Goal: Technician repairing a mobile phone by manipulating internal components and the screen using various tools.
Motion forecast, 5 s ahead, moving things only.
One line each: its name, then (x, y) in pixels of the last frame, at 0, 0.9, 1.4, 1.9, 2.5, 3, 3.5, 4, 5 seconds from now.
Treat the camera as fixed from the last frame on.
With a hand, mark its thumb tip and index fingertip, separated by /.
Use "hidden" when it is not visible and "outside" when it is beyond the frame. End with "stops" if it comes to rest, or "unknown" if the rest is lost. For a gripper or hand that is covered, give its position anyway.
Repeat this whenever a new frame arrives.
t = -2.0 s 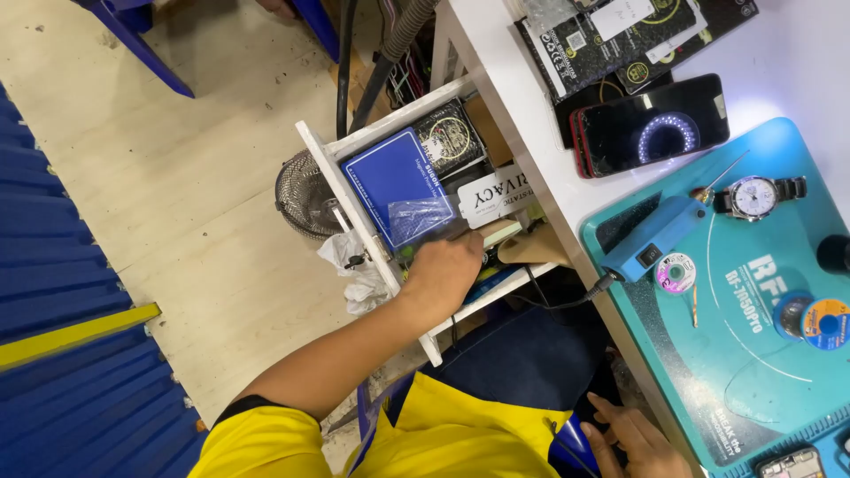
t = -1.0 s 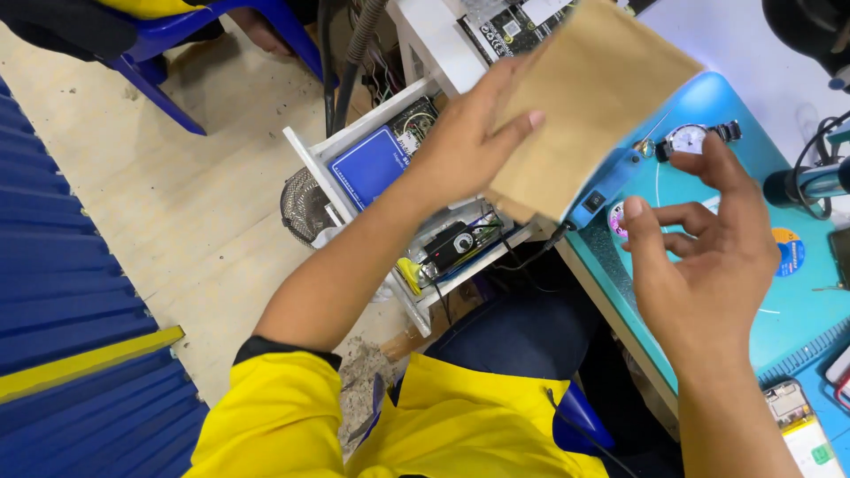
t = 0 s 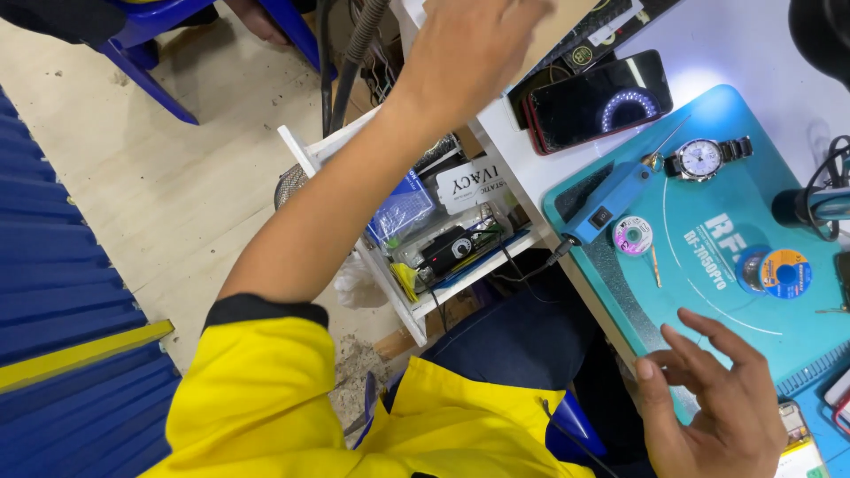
receipt book with brown cover: (550, 36) (529, 6) stops
orange and blue solder spool: (781, 274) (781, 274) (781, 274) (781, 274) (781, 274) (781, 274) (781, 274) (781, 274) (763, 249)
clear plastic bag: (405, 212) (435, 155) (454, 195) stops
thin black cable: (574, 439) (574, 439) (574, 439) (574, 439) (560, 426) outside outside (559, 395) (562, 391)
right hand: (644, 356)/(669, 327) (621, 387)/(634, 367) outside/(592, 459) outside (622, 474)/(629, 467) outside outside (589, 448)/(608, 443) (595, 441)/(599, 443)

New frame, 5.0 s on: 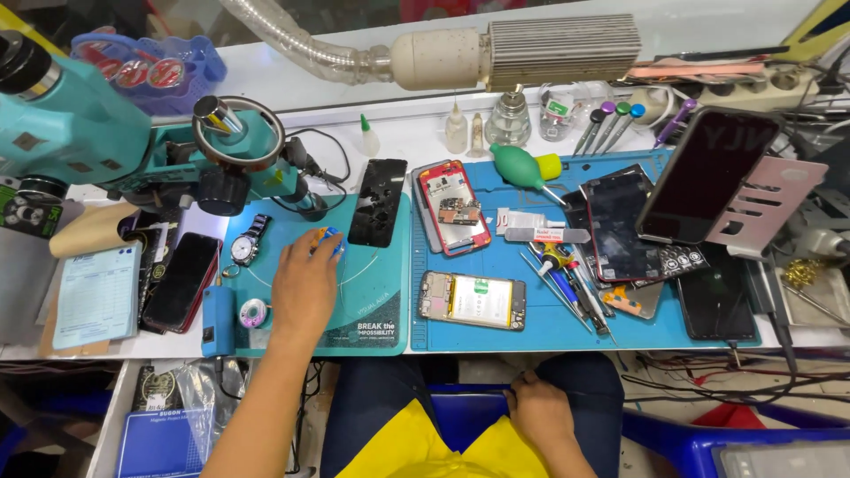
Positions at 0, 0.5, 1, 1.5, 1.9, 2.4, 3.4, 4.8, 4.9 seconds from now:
black phone screen panel: (379, 202) (379, 202) (377, 171) (375, 149) (379, 196) (390, 220) stops
orange and blue solder spool: (331, 240) (338, 205) (334, 225) stops
thin black cable: (465, 392) (467, 391) (475, 390) (469, 386) (469, 385) (471, 380) (626, 424) outside outside
left hand: (334, 258)/(339, 235) (343, 221)/(341, 211) (402, 202)/(376, 180) (385, 166)/(358, 160) (395, 222)/(362, 192) (499, 171)/(528, 151) (646, 457)/(649, 409) outside outside
right hand: (507, 395)/(517, 391) (505, 391)/(511, 383) (506, 391)/(517, 391) (506, 389)/(514, 384) (506, 388)/(514, 382) (506, 386)/(514, 385) (654, 441)/(653, 439) unknown

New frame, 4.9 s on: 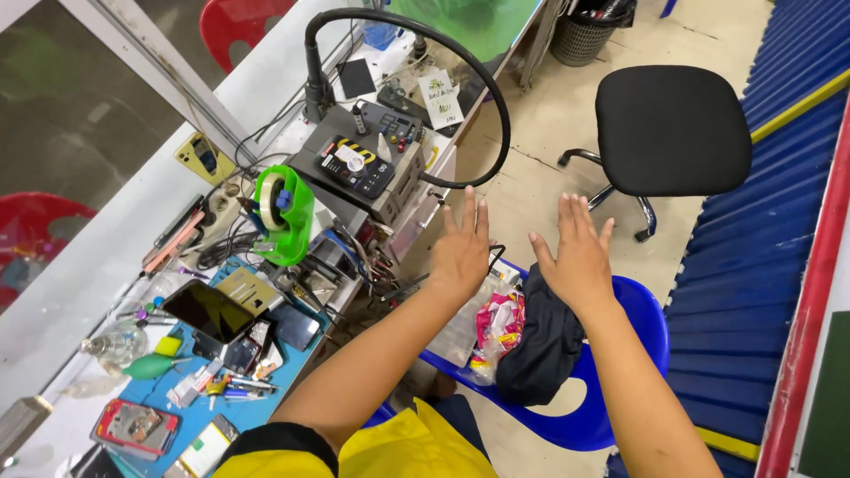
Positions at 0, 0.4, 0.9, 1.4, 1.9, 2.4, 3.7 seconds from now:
thin black cable: (497, 252) (490, 250) (505, 201) (517, 186) hidden hidden (468, 283)
left hand: (491, 243)/(477, 207) (473, 242)/(468, 199) (497, 197)/(486, 159) (512, 177)/(492, 147) (518, 255)/(492, 224) (515, 249)/(480, 236) (518, 296)/(505, 304)
right hand: (533, 236)/(564, 199) (619, 332)/(644, 306) (632, 335)/(669, 309) (632, 338)/(665, 315) (630, 323)/(657, 293) (647, 144)/(672, 82) (581, 25)/outside

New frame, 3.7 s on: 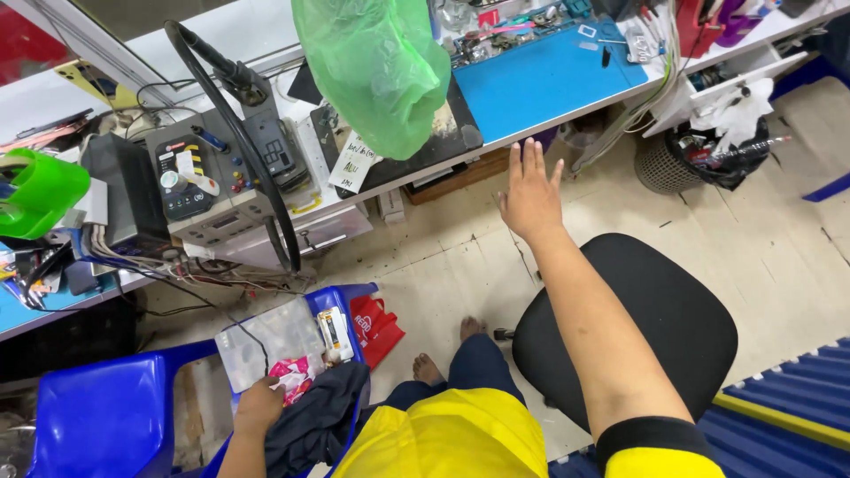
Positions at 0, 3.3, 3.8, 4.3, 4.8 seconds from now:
right hand: (498, 191)/(515, 143) (449, 58)/(447, 52) (476, 108)/(473, 98) (515, 243)/(514, 239) (524, 270)/(519, 265)

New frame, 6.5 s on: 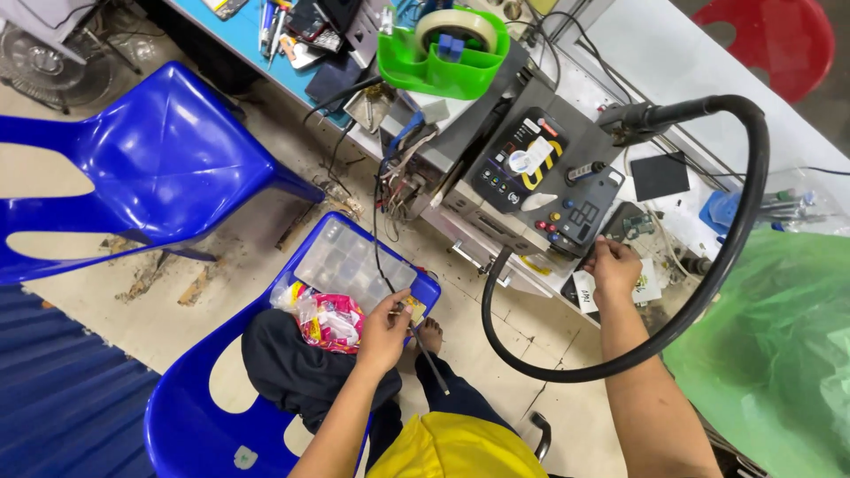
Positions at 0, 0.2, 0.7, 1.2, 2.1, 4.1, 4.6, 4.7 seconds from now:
dark phone back cover: (620, 226) (619, 229) (637, 209) (587, 209) (590, 226) stops
left hand: (406, 308)/(406, 290) (398, 307)/(398, 289) (402, 314)/(402, 296) (408, 316)/(407, 300) (392, 370)/(392, 350) unknown
right hand: (600, 239)/(602, 243) (591, 235)/(595, 241) (627, 245)/(621, 246) (598, 242)/(589, 247) (693, 390)/(689, 400) outside outside outside

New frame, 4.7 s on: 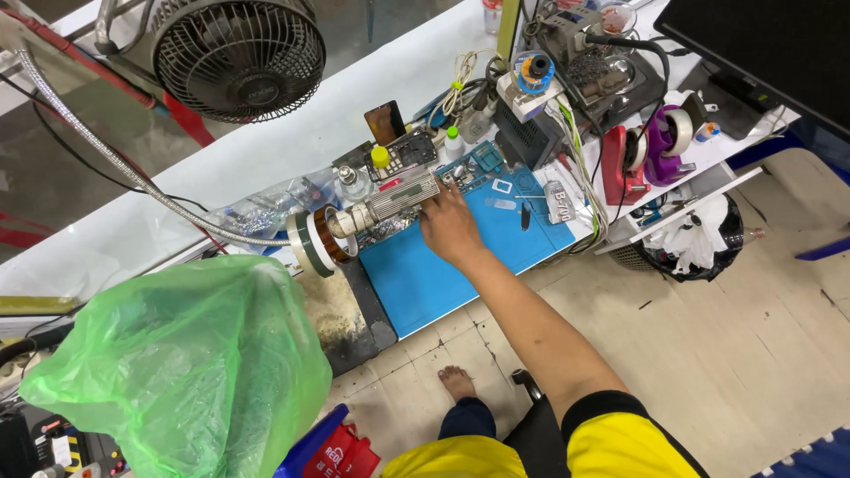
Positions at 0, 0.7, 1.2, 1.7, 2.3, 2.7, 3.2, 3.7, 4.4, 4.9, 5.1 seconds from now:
right hand: (424, 212)/(422, 203) (346, 407)/(349, 369) outside outside outside outside outside outside outside outside outside

